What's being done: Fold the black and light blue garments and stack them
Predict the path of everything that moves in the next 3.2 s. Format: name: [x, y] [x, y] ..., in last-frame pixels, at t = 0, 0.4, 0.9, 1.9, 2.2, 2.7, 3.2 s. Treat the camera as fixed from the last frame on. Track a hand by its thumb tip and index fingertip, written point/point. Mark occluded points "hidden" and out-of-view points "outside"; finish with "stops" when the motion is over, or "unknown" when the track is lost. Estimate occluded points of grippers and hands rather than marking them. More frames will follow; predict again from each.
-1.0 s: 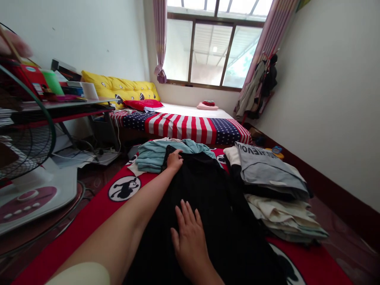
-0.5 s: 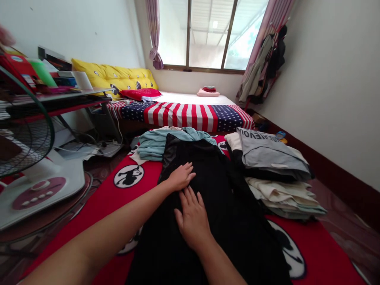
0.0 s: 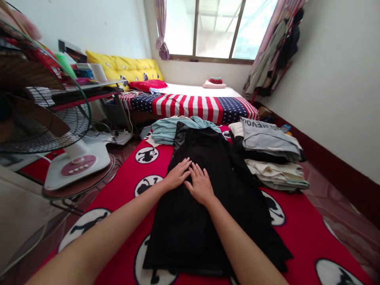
black long-sleeved garment: [203, 194] [203, 194] [204, 192] [203, 198] [210, 198] [205, 197] [200, 199]
left hand: [190, 172]/[193, 161] [174, 203]/[185, 203] [177, 227]/[188, 205] [190, 215]/[192, 191] [195, 202]/[198, 188] [198, 207]/[202, 191] [153, 176]/[158, 167]
right hand: [185, 182]/[188, 167] [208, 208]/[197, 197] [203, 210]/[205, 218] [208, 228]/[202, 216] [266, 209]/[270, 202] [315, 184]/[323, 185] [232, 148]/[236, 137]

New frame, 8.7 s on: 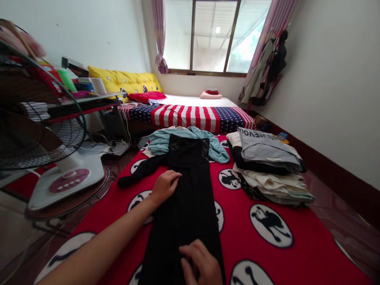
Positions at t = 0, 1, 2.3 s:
left hand: [178, 179]/[183, 177] [185, 187]/[186, 189] [117, 187]/[111, 187]
right hand: [186, 262]/[180, 254] [191, 194]/[187, 187] unknown

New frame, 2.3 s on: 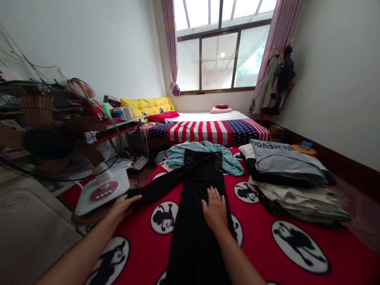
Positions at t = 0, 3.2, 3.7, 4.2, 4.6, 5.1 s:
black long-sleeved garment: [199, 210] [201, 210] [196, 221] [196, 221] [196, 221] [200, 219]

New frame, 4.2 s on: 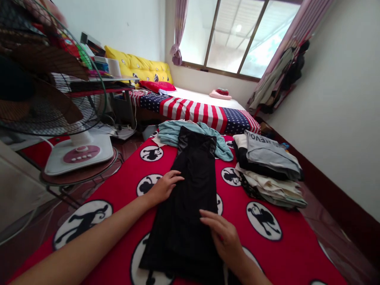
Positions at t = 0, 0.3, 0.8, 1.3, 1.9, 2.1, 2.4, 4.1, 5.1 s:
black long-sleeved garment: [191, 198] [191, 198] [194, 194] [197, 172] [191, 178] [191, 179] [192, 176] [201, 147] [213, 211]
left hand: [175, 184]/[185, 180] [151, 211]/[175, 204] [168, 228]/[184, 229] [177, 161]/[182, 168] [177, 172]/[173, 166] [171, 174]/[167, 166] [197, 175]/[198, 164] [154, 161]/[156, 159] [161, 164]/[162, 162]
right hand: [211, 227]/[199, 219] [221, 220]/[210, 203] [201, 225]/[193, 218] [214, 165]/[209, 163] [211, 170]/[211, 170] [214, 170]/[216, 165] [196, 172]/[196, 162] [236, 144]/[230, 148] [248, 214]/[242, 208]

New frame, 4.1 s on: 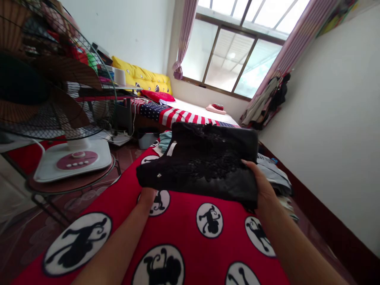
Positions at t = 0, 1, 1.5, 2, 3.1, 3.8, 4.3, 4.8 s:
black long-sleeved garment: [205, 161] [214, 225] [258, 177] hidden [265, 163] stops
left hand: [157, 172]/[159, 169] [164, 175]/[164, 173] [165, 176]/[164, 174] [166, 177]/[165, 174] [176, 193]/[177, 190] [174, 195]/[176, 193] stops
right hand: [240, 161]/[234, 164] [250, 229]/[242, 222] [285, 170]/[276, 169] unknown

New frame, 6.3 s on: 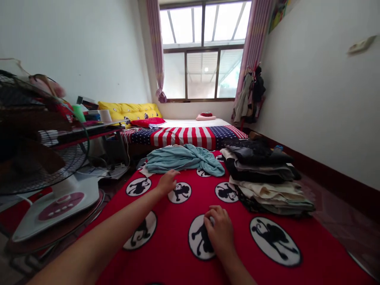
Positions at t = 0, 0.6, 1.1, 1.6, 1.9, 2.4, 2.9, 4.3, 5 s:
light blue garment: [184, 159] [184, 159] [184, 159] [184, 159] [178, 191] [165, 215] [175, 215] [189, 229] [205, 227]
left hand: [175, 180]/[181, 174] [188, 166]/[191, 167] [189, 172]/[192, 171] [188, 158]/[190, 161] [181, 249]/[179, 260] [146, 230]/[149, 227] [173, 222]/[172, 219] [146, 203]/[153, 210] [146, 227]/[160, 215]
right hand: [208, 216]/[205, 218] [209, 217]/[205, 217] [208, 218]/[203, 218] [208, 214]/[204, 215] [223, 206]/[221, 203] [198, 216]/[202, 200] [220, 218]/[217, 215] outside/[189, 248] [237, 267]/[233, 249]

